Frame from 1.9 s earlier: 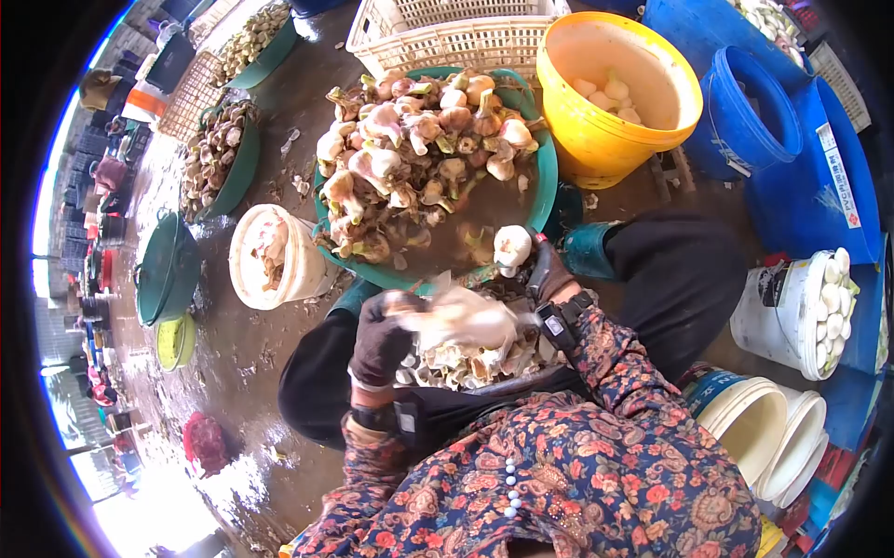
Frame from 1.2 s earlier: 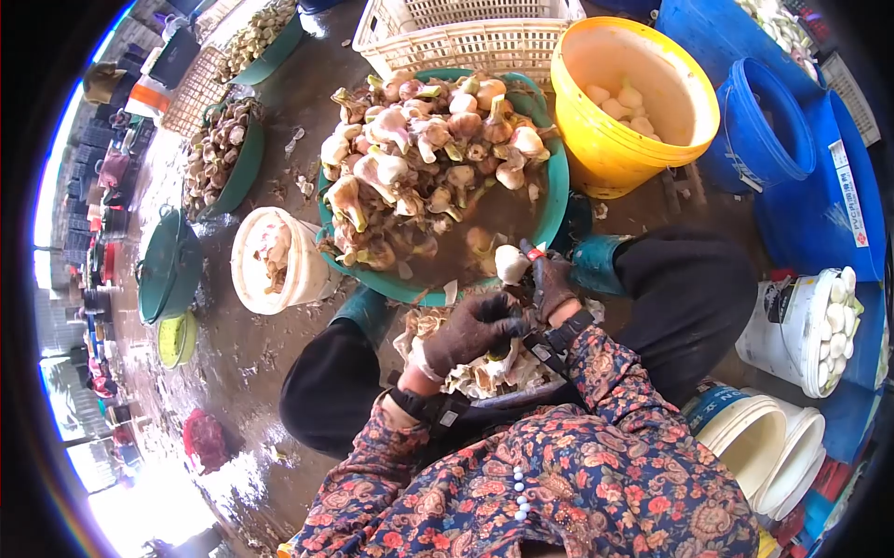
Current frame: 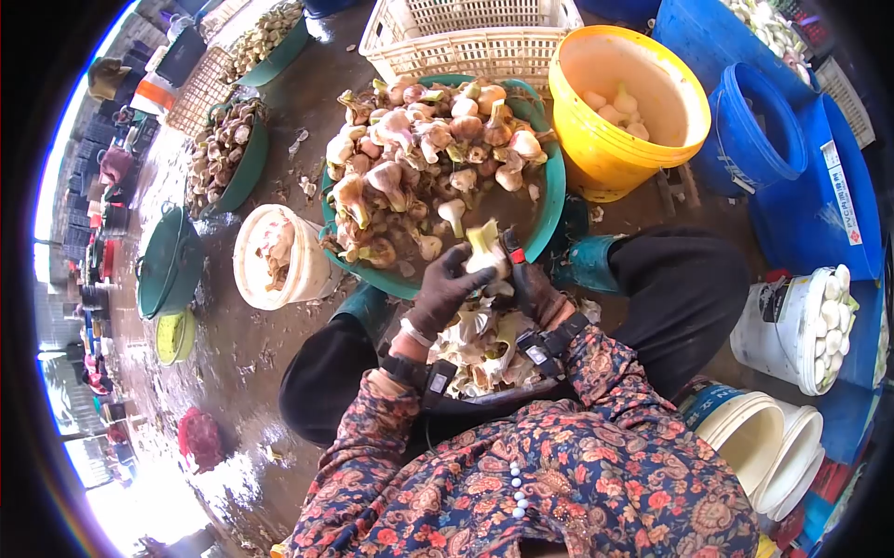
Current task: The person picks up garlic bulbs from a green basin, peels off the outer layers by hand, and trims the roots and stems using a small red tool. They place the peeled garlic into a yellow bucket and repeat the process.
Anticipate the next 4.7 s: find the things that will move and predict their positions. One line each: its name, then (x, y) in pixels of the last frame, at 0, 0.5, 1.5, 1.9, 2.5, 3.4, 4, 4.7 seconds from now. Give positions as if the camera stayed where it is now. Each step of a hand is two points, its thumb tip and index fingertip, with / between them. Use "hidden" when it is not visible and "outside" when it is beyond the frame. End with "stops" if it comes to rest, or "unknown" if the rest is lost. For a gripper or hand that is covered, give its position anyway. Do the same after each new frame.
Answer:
small red trimming knife: (517, 255) (506, 281) (548, 234) (508, 249) (509, 264) (537, 240) (544, 227) (517, 260)
white garlic bulb: (485, 257) (470, 274) (507, 232) hidden hidden hidden hidden hidden
garlic bulb with green stem: (451, 212) (451, 212) (475, 230) (483, 236) (475, 270) (509, 255) hidden hidden
garlic bulb: hidden hidden hidden hidden hidden hidden (496, 246) (474, 266)
left hand: (486, 269)/(478, 248) (457, 276)/(462, 257) (464, 232)/(466, 210) (499, 256)/(489, 228) (488, 282)/(473, 251) (471, 384)/(468, 368) (501, 245)/(493, 233) (486, 284)/(478, 262)
right hand: (508, 233)/(483, 253) (484, 272)/(472, 250) (539, 215)/(518, 223) (497, 236)/(505, 247) (497, 249)/(482, 267) (529, 228)/(515, 238) (537, 207)/(528, 232) (500, 250)/(496, 268)

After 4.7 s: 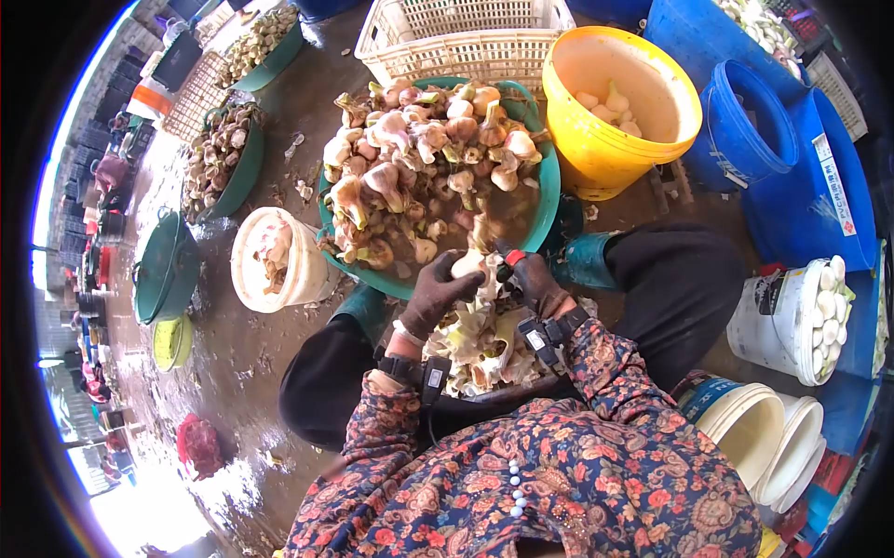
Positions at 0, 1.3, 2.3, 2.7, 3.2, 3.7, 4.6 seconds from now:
small red trimming knife: (514, 257) (483, 296) (521, 249) (514, 251) (628, 190) (528, 231) (501, 259)
garlic bulb: (472, 264) (460, 280) (499, 264) (484, 265) (614, 81) hidden hidden
garlic bulb: hidden hidden hidden hidden (509, 220) (503, 229) (469, 267)
left hand: (484, 281)/(476, 259) (454, 279)/(451, 269) (447, 315)/(456, 308) (463, 263)/(470, 271) (506, 235)/(493, 245) (517, 241)/(511, 229) (474, 271)/(456, 239)
right hand: (497, 247)/(494, 265) (478, 282)/(471, 265) (516, 242)/(493, 245) (505, 238)/(485, 248) (616, 161)/(580, 167) (520, 217)/(531, 233) (487, 249)/(478, 264)

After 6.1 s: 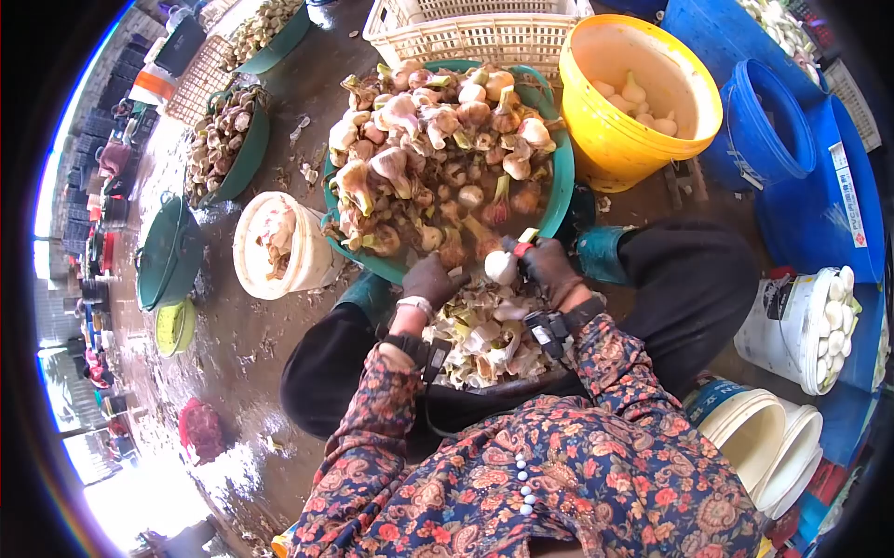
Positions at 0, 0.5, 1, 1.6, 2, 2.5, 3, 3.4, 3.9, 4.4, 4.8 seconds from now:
small red trimming knife: (521, 248) (521, 237) (502, 270) (511, 252) (498, 277) (486, 304) (511, 265) (500, 270) (534, 240) (526, 245) (525, 243)
garlic bulb: (453, 250) (478, 248) (477, 268) (492, 272) (475, 273) (457, 271) (467, 262) (471, 263) (491, 249) (477, 250) (485, 251)
left hand: (473, 278)/(439, 262) (487, 258)/(475, 233) (483, 292)/(469, 266) (486, 288)/(481, 259) (458, 254)/(460, 253) (437, 258)/(440, 253) (399, 259)/(415, 252) (475, 268)/(470, 249) (405, 265)/(417, 253) (483, 269)/(466, 239) (483, 282)/(454, 243)
right hand: (511, 236)/(509, 243) (508, 226)/(515, 237) (492, 262)/(495, 267) (505, 232)/(475, 261) (475, 274)/(460, 264) (481, 296)/(464, 264) (491, 268)/(482, 248) (483, 258)/(484, 245) (517, 231)/(499, 234) (512, 233)/(489, 241) (511, 227)/(504, 233)

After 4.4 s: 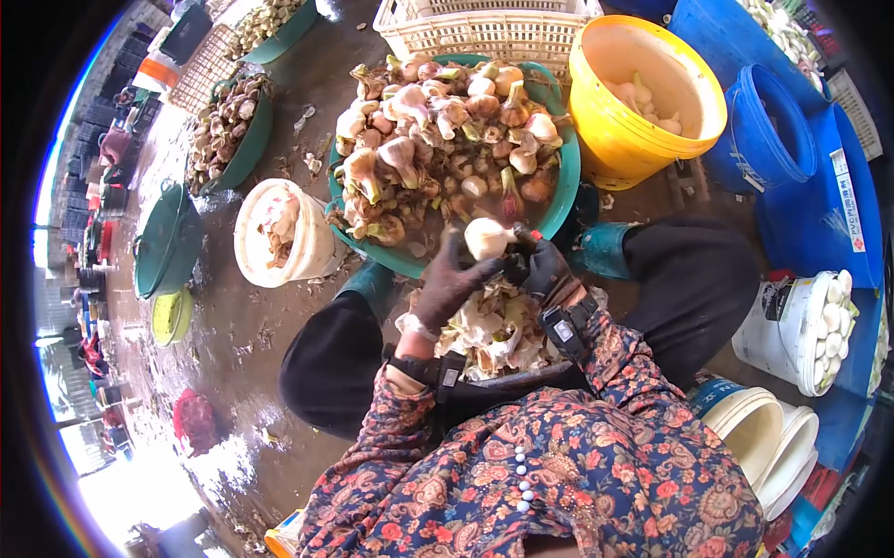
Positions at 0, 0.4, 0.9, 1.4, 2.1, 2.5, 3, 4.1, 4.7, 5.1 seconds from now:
small red trimming knife: (534, 236) (533, 234) (516, 252) (513, 253) (549, 232) (619, 190) (530, 226) (522, 242) (500, 260) (507, 256)
garlic bulb: (486, 239) (494, 240) (479, 253) (482, 257) (518, 238) (568, 154) hidden hidden hidden hidden
large garlic bulb: hidden hidden hidden hidden hidden hidden (497, 231) (506, 270) (486, 277) (493, 284)
left hand: (492, 258)/(474, 228) (491, 271)/(462, 232) (450, 237)/(481, 236) (484, 258)/(486, 233) (487, 319)/(470, 301) (500, 237)/(480, 227) (512, 249)/(500, 233) (489, 286)/(490, 256) (465, 255)/(465, 258) (476, 275)/(475, 265)
right hand: (520, 224)/(497, 231) (520, 217)/(512, 224) (502, 243)/(497, 246) (501, 240)/(490, 227) (537, 222)/(513, 222) (628, 171)/(591, 155) (524, 220)/(532, 229) (499, 261)/(483, 269) (481, 259)/(468, 259) (492, 273)/(476, 267)

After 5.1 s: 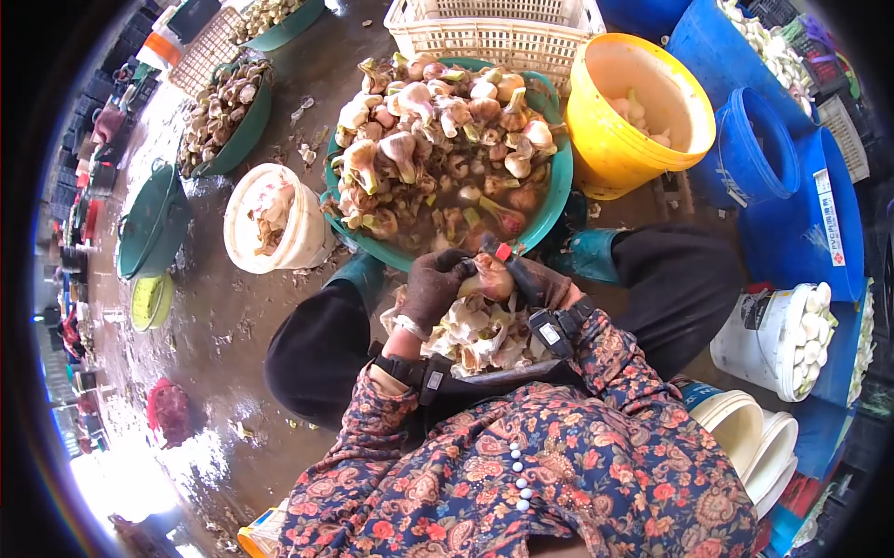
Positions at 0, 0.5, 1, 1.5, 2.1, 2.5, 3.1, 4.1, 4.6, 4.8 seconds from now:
small red trimming knife: (503, 251) (532, 277) (521, 294) (553, 236) (564, 222) (529, 242) (534, 233) (529, 245) (532, 238) (538, 242)
large garlic bulb: (487, 278) (495, 282) (486, 274) (512, 259) (535, 246) (515, 259) (514, 259) (508, 268) stops
left hand: (472, 268)/(470, 258) (469, 264)/(479, 266) (471, 286)/(467, 269) (455, 283)/(459, 278) (500, 298)/(483, 279) (514, 282)/(506, 264) (513, 272)/(504, 259) (523, 298)/(505, 243) (502, 298)/(488, 280) (500, 286)/(477, 253)
right hand: (487, 267)/(471, 261) (505, 275)/(489, 258) (500, 280)/(490, 247) (542, 228)/(525, 234) (553, 210)/(547, 216) (516, 227)/(525, 233) (523, 219)/(536, 227) (510, 232)/(502, 232) (517, 224)/(508, 230) (521, 225)/(513, 231)

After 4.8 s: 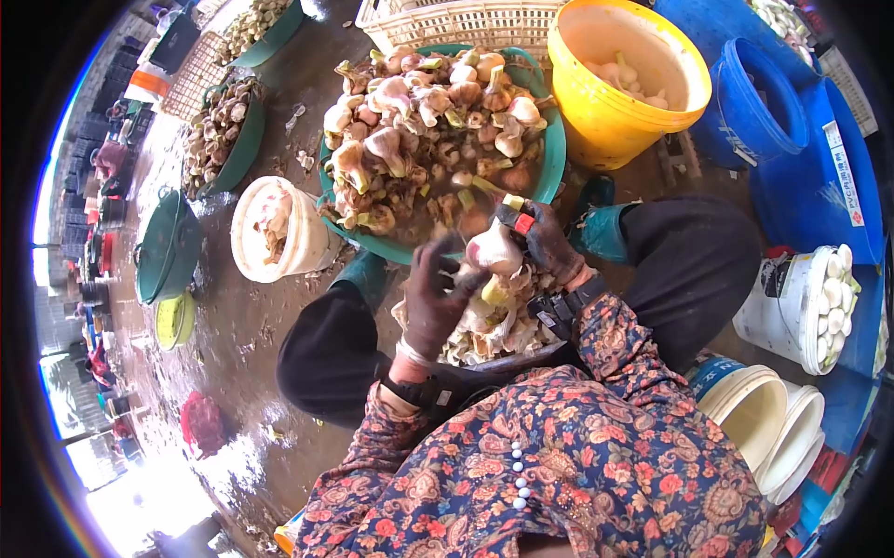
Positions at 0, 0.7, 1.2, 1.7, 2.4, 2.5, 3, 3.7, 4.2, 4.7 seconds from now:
small red trimming knife: (522, 223) (520, 224) (522, 217) (535, 212) (517, 220) (530, 220) (587, 170) (494, 250) (496, 243) (492, 251)
large garlic bulb: (494, 250) (500, 260) (501, 253) (509, 235) (492, 247) (504, 239) (615, 9) hidden hidden hidden
garlic bulb: hidden hidden hidden hidden hidden hidden hidden (482, 250) (471, 248) (485, 280)
left hand: (485, 273)/(457, 242) (473, 263)/(466, 254) (489, 291)/(481, 280) (480, 328)/(469, 304) (510, 288)/(509, 286) (526, 316)/(519, 309) (470, 233)/(454, 204) (499, 279)/(477, 254) (499, 269)/(473, 228) (470, 279)/(472, 261)
right hand: (502, 208)/(496, 215) (503, 216)/(494, 232) (507, 209)/(501, 223) (520, 207)/(502, 215) (508, 214)/(501, 222) (523, 218)/(518, 227) (575, 153)/(540, 156) (486, 246)/(491, 253) (486, 237)/(478, 250) (473, 260)/(461, 247)

